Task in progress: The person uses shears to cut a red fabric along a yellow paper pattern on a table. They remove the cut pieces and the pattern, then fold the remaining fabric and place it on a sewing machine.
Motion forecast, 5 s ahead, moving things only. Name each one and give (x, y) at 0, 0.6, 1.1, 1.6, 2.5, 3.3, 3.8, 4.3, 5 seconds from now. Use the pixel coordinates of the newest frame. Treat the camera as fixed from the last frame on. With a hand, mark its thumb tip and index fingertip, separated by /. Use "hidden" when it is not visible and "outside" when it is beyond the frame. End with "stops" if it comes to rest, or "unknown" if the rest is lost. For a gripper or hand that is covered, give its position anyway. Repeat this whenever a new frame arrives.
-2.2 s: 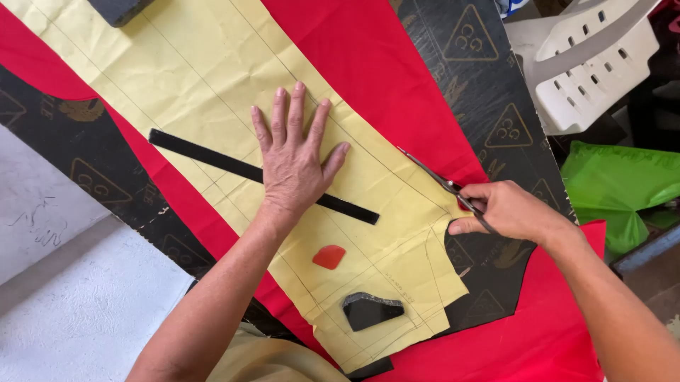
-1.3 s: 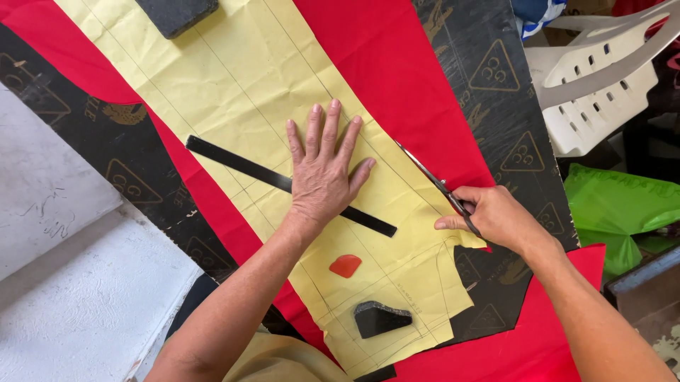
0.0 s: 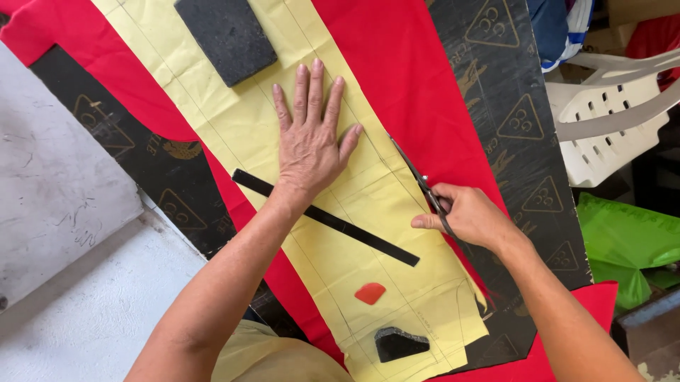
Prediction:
metal shears: (425, 188) (408, 165) (390, 140) (372, 114) (355, 82) (316, 24) (297, 2) outside outside
left hand: (364, 124)/(341, 74) (358, 120)/(340, 72) (290, 15)/outside (298, 22)/outside outside outside outside outside outside
right hand: (410, 224)/(449, 216) (394, 204)/(415, 192) (372, 182)/(414, 175) (354, 156)/(396, 153) (337, 127)/(381, 120) (299, 70)/(343, 70) (279, 48)/(326, 44) (283, 41)/(316, 45) (240, 12)/(291, 16)

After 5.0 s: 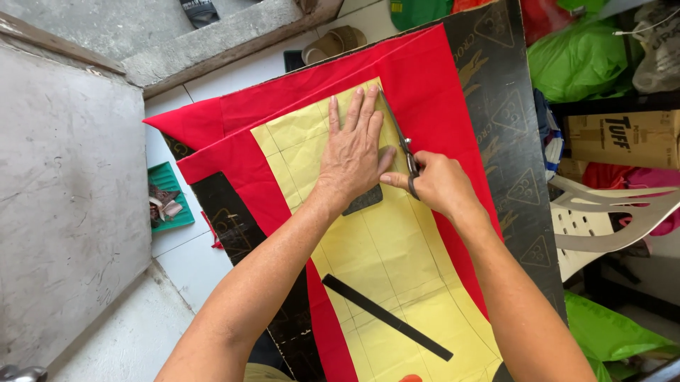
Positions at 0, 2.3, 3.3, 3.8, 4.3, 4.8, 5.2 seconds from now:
metal shears: (404, 145) hidden outside outside outside outside outside
wide red fabric offcut: (446, 133) (506, 288) (494, 203) stops
left hand: (392, 152)/(378, 116) (476, 306)/(495, 284) outside (352, 211)/(353, 178) (354, 173)/(360, 149) (477, 371)/(503, 355) (490, 381)/(513, 353)

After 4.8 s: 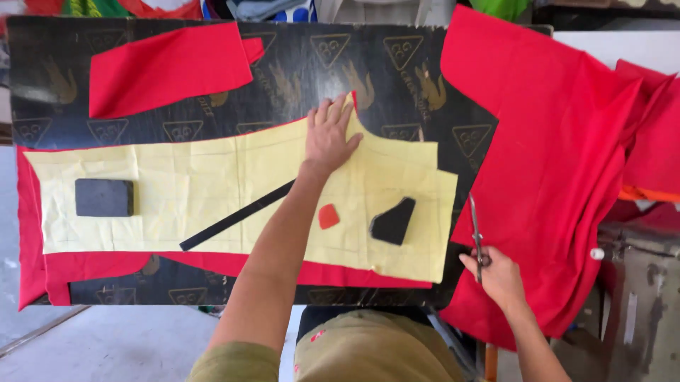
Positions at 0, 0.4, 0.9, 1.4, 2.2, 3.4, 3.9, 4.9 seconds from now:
metal shears: (477, 240) (519, 237) (516, 237) (507, 236) (491, 274) (477, 285) (472, 284) (464, 286)
long narrow red fabric strip: (324, 276) (324, 276) (324, 276) (324, 276) (324, 276) (324, 276) (324, 276) (324, 254)
left hand: (361, 137)/(350, 104) (368, 130)/(343, 95) (333, 111)/(340, 93) (334, 126)/(327, 92) (412, 265)/(408, 242) (422, 275)/(414, 259) (412, 292)/(398, 283) (429, 284)/(433, 287)
right hand: (461, 258)/(473, 252) (505, 254)/(507, 263) (501, 251)/(503, 257) (489, 251)/(494, 256) (499, 305)/(497, 293) (495, 313)/(486, 297) (493, 312)/(483, 297) (484, 317)/(474, 299)

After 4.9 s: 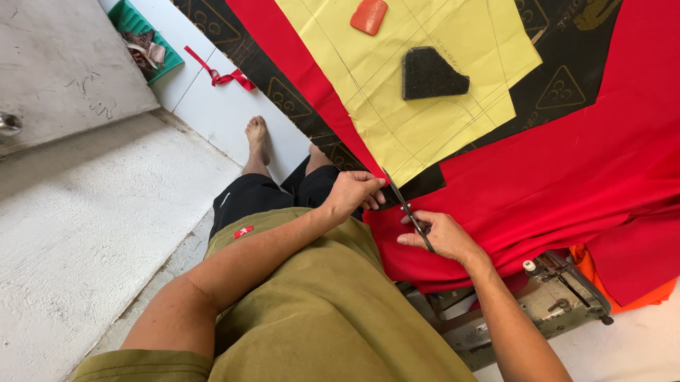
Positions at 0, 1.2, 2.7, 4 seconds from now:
metal shears: (407, 210) (392, 193) (371, 153) (340, 100)
long narrow red fabric strip: (303, 74) (290, 65) (284, 44) (270, 31)
left hand: (384, 182)/(384, 188) (376, 187)/(379, 193) (376, 188)/(377, 196) (369, 188)/(367, 194)
right hand: (400, 243)/(403, 225) (385, 224)/(392, 215) (360, 179)/(368, 180) (330, 132)/(342, 132)

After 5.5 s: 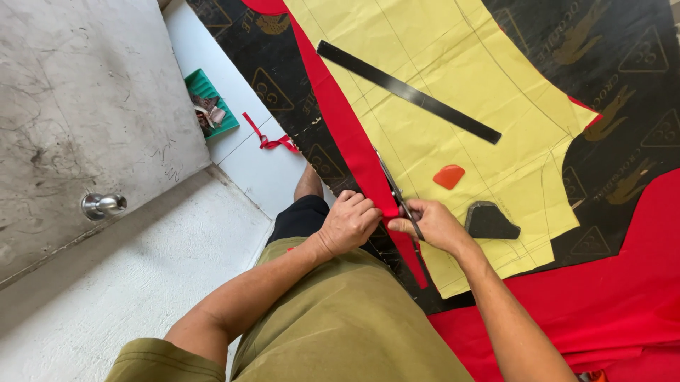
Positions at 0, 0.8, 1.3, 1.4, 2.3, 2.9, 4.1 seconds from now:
metal shears: (397, 197) (380, 171) (386, 176) (387, 175) (372, 152) (359, 127) (334, 88)
dark metal ruler: (409, 92) (409, 92) (417, 66) (422, 58) stops
long narrow red fabric strip: (356, 154) (344, 134) (352, 138) (352, 138) (345, 144) (346, 144) (352, 162)
left hand: (382, 215)/(375, 216) (372, 196)/(366, 194) (396, 48)/(408, 34) (396, 44)/(409, 20) (332, 119)/(332, 125) (328, 119)/(329, 127) (324, 110)/(326, 121)
right hand: (388, 228)/(398, 222) (373, 201)/(386, 198) (373, 205)/(399, 205) (373, 205)/(399, 204) (364, 185)/(375, 180) (350, 161)/(357, 153) (325, 121)/(336, 120)

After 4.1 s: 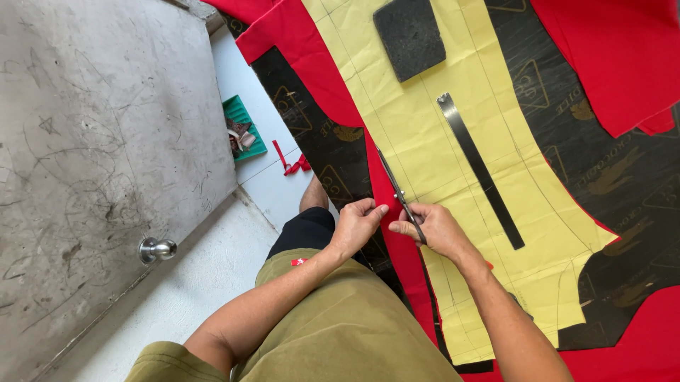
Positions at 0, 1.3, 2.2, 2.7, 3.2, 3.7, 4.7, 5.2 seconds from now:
metal shears: (401, 197) (374, 141) (355, 107) (347, 89) (344, 83) (339, 64) (372, 143) (335, 225)
left hand: (384, 206)/(384, 216) (302, 67)/(289, 48) (287, 31)/(273, 3) (287, 30)/(273, 3) (289, 32)/(274, 3) (288, 29)/(273, 2) (292, 56)/(273, 18) (333, 141)/(345, 124)
right hand: (391, 229)/(398, 224) (361, 176)/(371, 173) (342, 142)/(355, 143) (333, 124)/(347, 126) (331, 119)/(345, 119) (326, 102)/(340, 100) (349, 178)/(362, 173) (321, 243)/(318, 249)

